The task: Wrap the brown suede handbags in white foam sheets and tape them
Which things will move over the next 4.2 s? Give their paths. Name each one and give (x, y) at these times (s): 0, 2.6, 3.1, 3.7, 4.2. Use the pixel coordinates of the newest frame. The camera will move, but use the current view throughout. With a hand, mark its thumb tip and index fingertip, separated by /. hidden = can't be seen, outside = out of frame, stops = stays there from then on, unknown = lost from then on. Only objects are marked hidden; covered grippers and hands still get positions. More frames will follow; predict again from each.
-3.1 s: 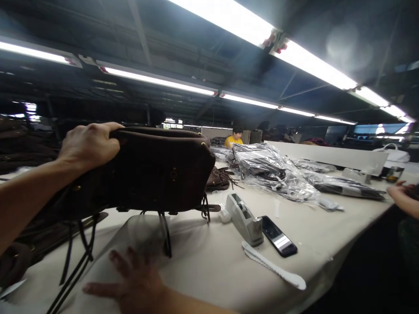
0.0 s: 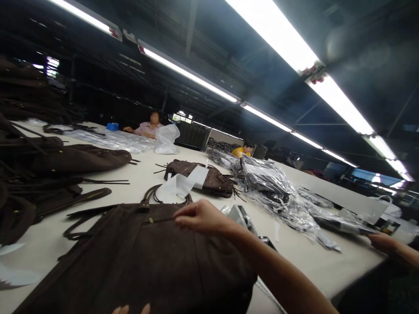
brown suede handbag: (151, 260) (135, 287) stops
white foam sheet: (178, 187) (167, 255) (153, 282) (147, 296) (152, 272)
right hand: (177, 225)/(173, 223) (151, 306)/(152, 285) outside (166, 293)/outside (158, 284)/(165, 296)

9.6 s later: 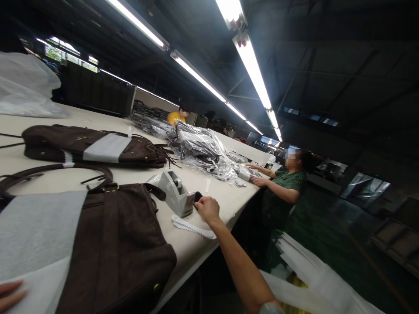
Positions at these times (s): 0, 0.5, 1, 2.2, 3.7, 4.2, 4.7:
white foam sheet: hidden (0, 294) outside (14, 284) hidden hidden (13, 282)
piece of clear tape: (193, 202) (45, 272) (48, 272) (40, 275) (50, 264) stops
piece of clear tape: hidden hidden hidden hidden (184, 190) (193, 204) (192, 206)
right hand: (197, 205)/(196, 209) (34, 265)/(48, 273) (48, 273)/(62, 256) (61, 272)/(57, 270) (182, 190)/(189, 190) (196, 203)/(196, 209) (193, 205)/(193, 211)

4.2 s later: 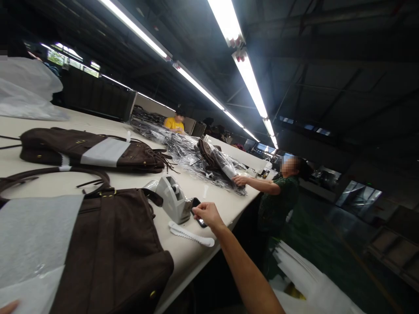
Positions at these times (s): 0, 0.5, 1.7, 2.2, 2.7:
piece of clear tape: (191, 209) (189, 211) (10, 279) (1, 285) (26, 276)
right hand: (193, 209)/(193, 214) (191, 210)/(190, 217) outside/(22, 274) outside/(16, 304) (64, 271)/(57, 261)

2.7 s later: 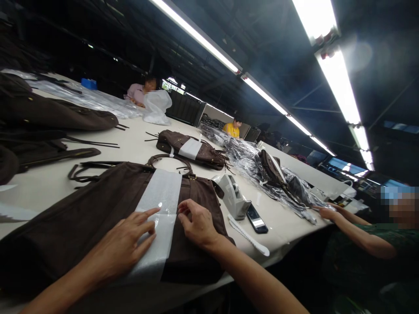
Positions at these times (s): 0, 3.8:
right hand: (181, 215)/(178, 208) (144, 205)/(147, 205)

